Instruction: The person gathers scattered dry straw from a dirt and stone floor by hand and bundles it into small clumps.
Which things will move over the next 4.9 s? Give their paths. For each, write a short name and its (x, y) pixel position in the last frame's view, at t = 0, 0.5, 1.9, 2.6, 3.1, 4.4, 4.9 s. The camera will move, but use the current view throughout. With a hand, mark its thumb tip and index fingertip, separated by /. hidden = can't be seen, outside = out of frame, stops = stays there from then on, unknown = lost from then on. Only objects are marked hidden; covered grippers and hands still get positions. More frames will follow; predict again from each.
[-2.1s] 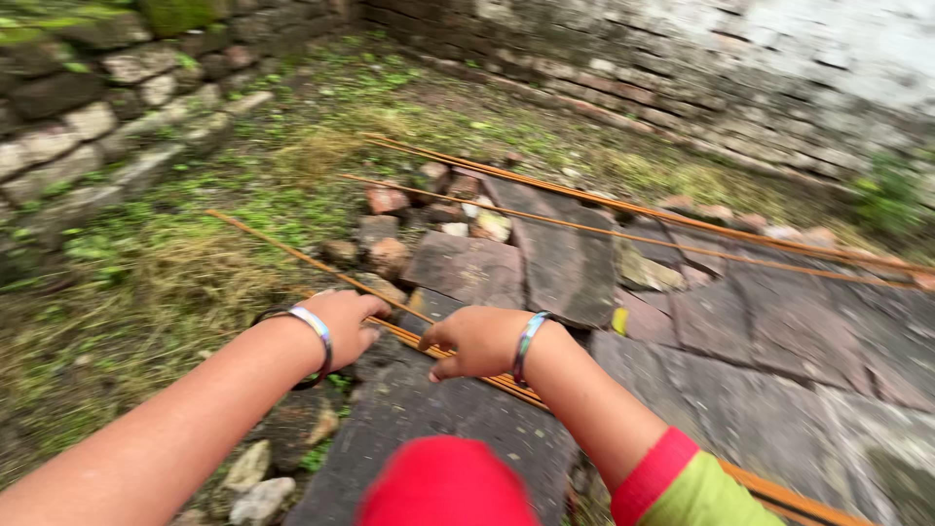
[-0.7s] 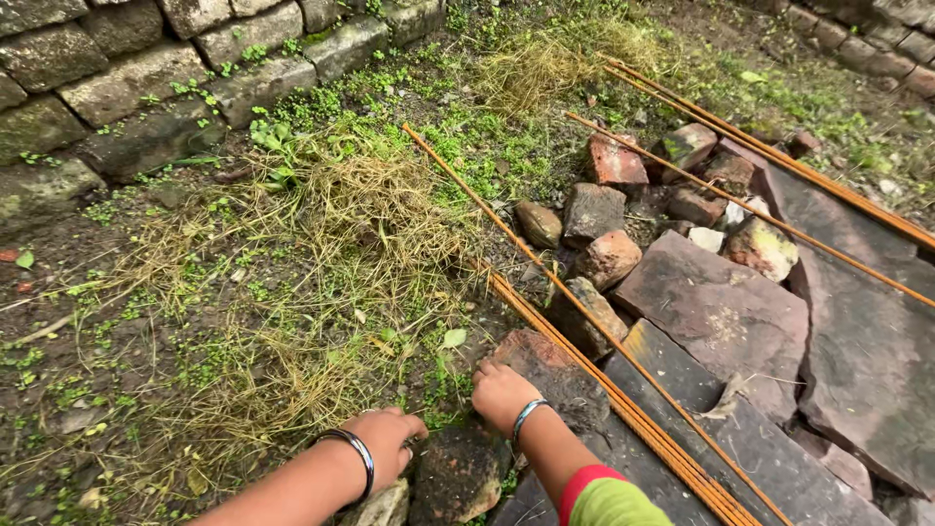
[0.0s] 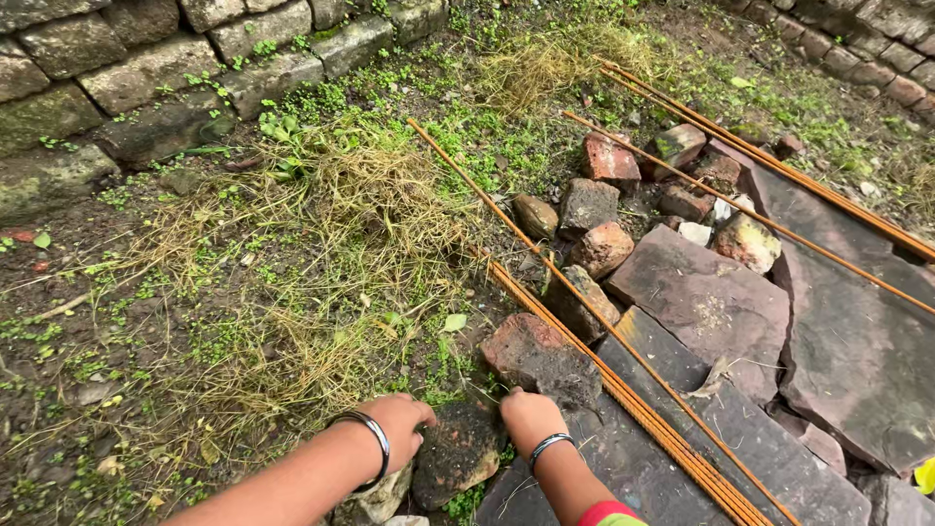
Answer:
small green weed sprig: (489, 394) (489, 411) (520, 430) (500, 407) (463, 366) hidden hidden
left hand: (417, 441)/(430, 424) (431, 445)/(443, 432) (428, 469)/(439, 457) (428, 462)/(439, 454) (454, 401)/(464, 319) outside outside
right hand: (518, 410)/(519, 405) (502, 422)/(510, 423) (510, 466)/(522, 441) (506, 432)/(508, 419) (489, 381)/(481, 369) outside outside

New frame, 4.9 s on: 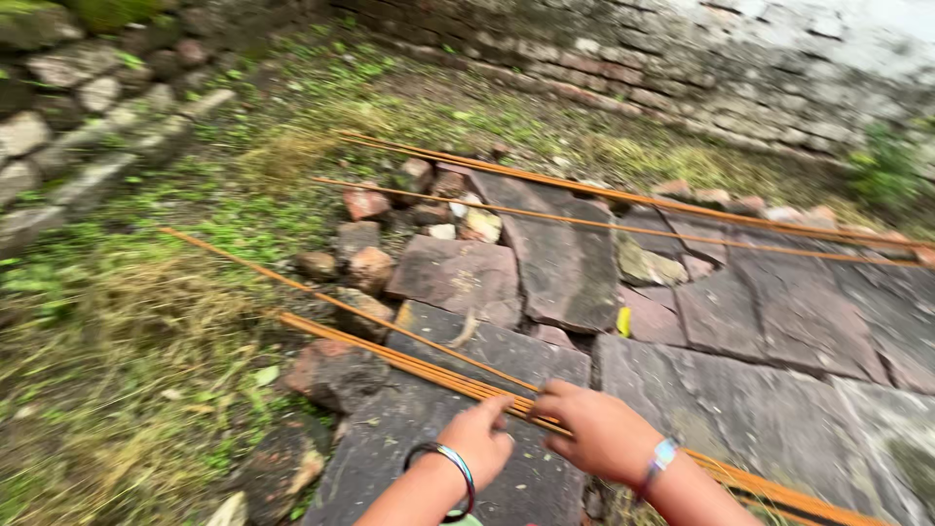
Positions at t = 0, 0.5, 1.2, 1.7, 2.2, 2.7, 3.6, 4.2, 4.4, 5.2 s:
clump of dry straw: hidden hidden (158, 459) (158, 459) (158, 459) outside outside outside outside outside
left hand: (504, 436)/(511, 402) (279, 367)/(283, 324) outside/(19, 427) outside outside/(16, 494) outside outside outside outside outside
right hand: (550, 445)/(533, 417) (307, 400)/(261, 351) (148, 474)/(45, 471) (39, 458)/outside (124, 469)/(127, 463) outside outside outside outside outside

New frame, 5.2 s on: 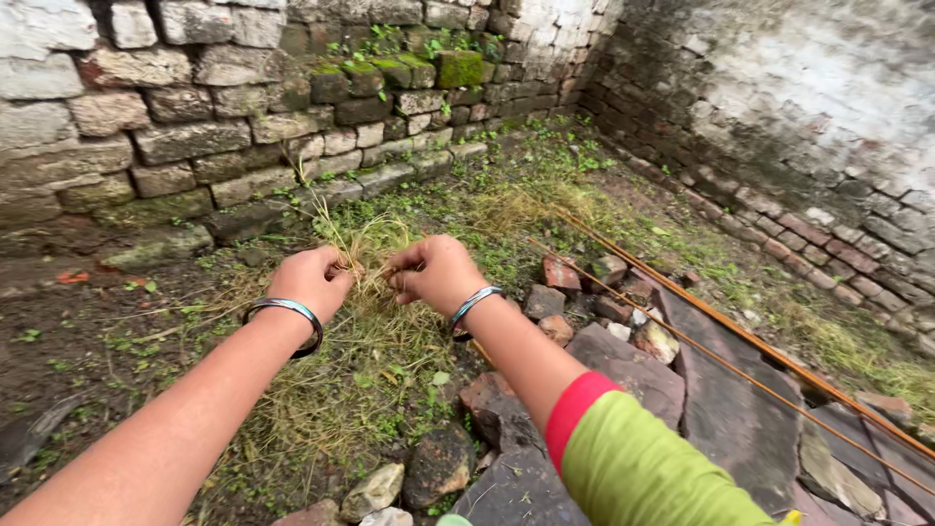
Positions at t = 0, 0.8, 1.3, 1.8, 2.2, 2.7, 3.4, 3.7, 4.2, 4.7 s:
clump of dry straw: (365, 267) (465, 283) (542, 313) (841, 496) outside outside hidden hidden hidden hidden
left hand: (348, 275)/(340, 272) (458, 287)/(451, 278) (539, 318)/(538, 305) (824, 486)/(825, 459) outside outside outside/(765, 516) (582, 411)/(594, 381) (325, 365)/(353, 337) (240, 445)/(249, 418)
right hand: (396, 279)/(388, 272) (476, 300)/(464, 285) (543, 332)/(537, 318) outside/(840, 496) outside outside outside (676, 463)/(662, 448) (446, 375)/(434, 365) (307, 447)/(295, 435)

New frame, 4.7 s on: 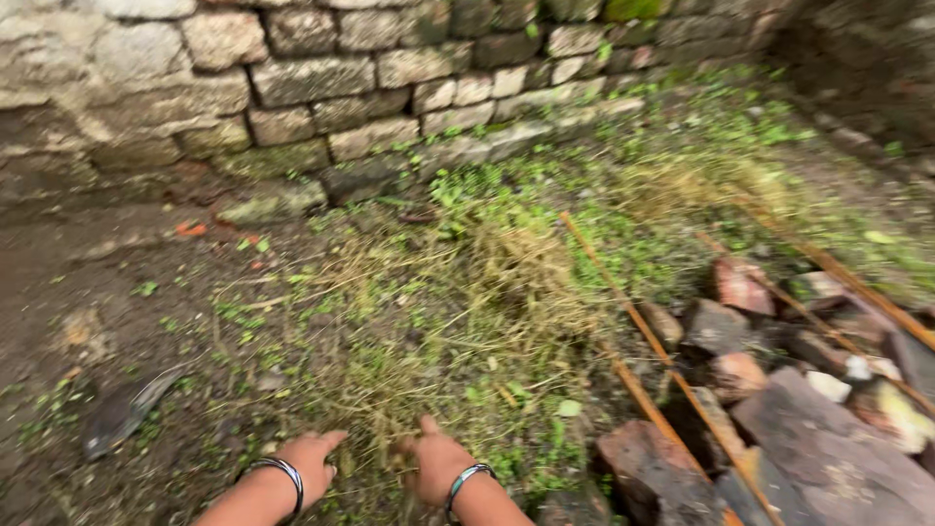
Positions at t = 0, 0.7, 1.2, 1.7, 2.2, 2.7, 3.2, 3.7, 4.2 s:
clump of dry straw: (373, 431) (298, 453) (352, 433) (305, 422) (331, 417) (337, 382) (275, 383) (298, 386) (366, 351)
left hand: (332, 469)/(344, 431) (287, 453)/(309, 430) (320, 425)/(333, 424) (285, 438)/(294, 393) (308, 402)/(312, 375) (317, 323)/(334, 319) (189, 303)/(213, 296) (261, 297)/(281, 293) (350, 357)/(354, 352)
right hand: (408, 494)/(394, 469) (296, 480)/(287, 465) (394, 452)/(374, 428) (316, 449)/(296, 434) (373, 394)/(357, 380) (325, 439)/(332, 382) (415, 438)/(429, 409) (297, 458)/(297, 452) (374, 355)/(370, 356)

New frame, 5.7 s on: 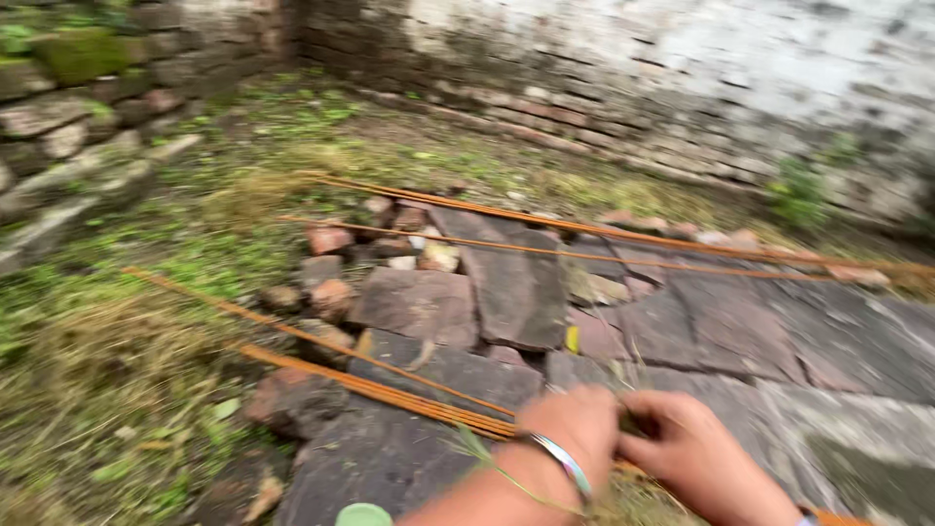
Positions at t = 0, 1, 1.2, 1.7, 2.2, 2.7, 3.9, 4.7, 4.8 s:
clump of dry straw: (625, 424) outside hidden hidden hidden hidden hidden hidden hidden
left hand: (596, 446)/(592, 419) outside/(643, 507) (633, 478)/(634, 456) (530, 391)/(517, 375) (121, 395)/(163, 360) outside outside outside outside
right hand: (605, 443)/(593, 423) (720, 503)/(708, 480) (704, 474)/(671, 433) (533, 395)/(534, 388) (152, 391)/(169, 371) (115, 511)/(97, 518) outside outside outside

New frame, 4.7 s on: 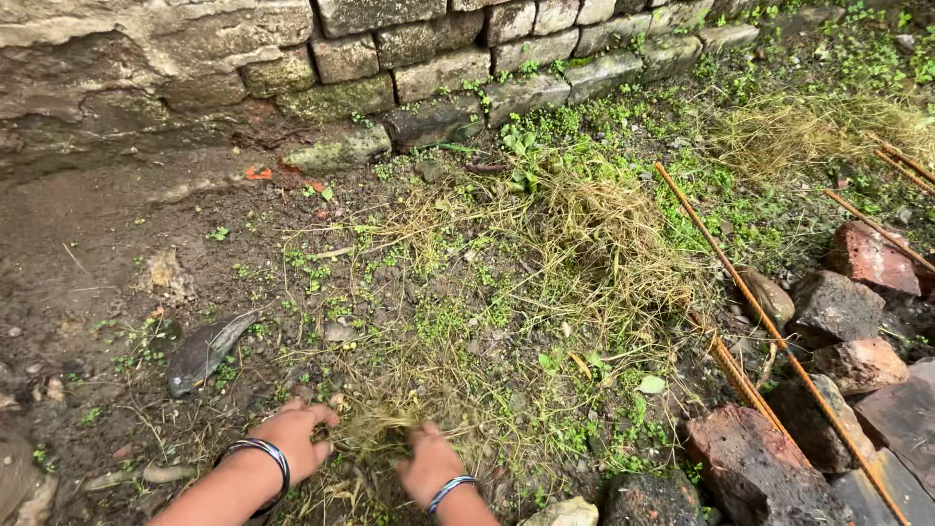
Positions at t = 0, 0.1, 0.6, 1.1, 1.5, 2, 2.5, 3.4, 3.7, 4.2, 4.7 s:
clump of dry straw: (373, 430) (356, 433) (388, 406) (349, 432) (366, 372) (538, 322) outside hidden hidden hidden hidden
left hand: (327, 449)/(333, 423) (324, 464)/(332, 420) (354, 420)/(369, 378) (322, 433)/(336, 405) (349, 407)/(349, 343) (512, 338)/(505, 307) outside/(934, 290) unknown
right hand: (399, 470)/(417, 439) (369, 467)/(378, 443) (420, 413)/(416, 396) (364, 500)/(356, 482) (390, 401)/(383, 382) (588, 368)/(558, 333) outside unknown

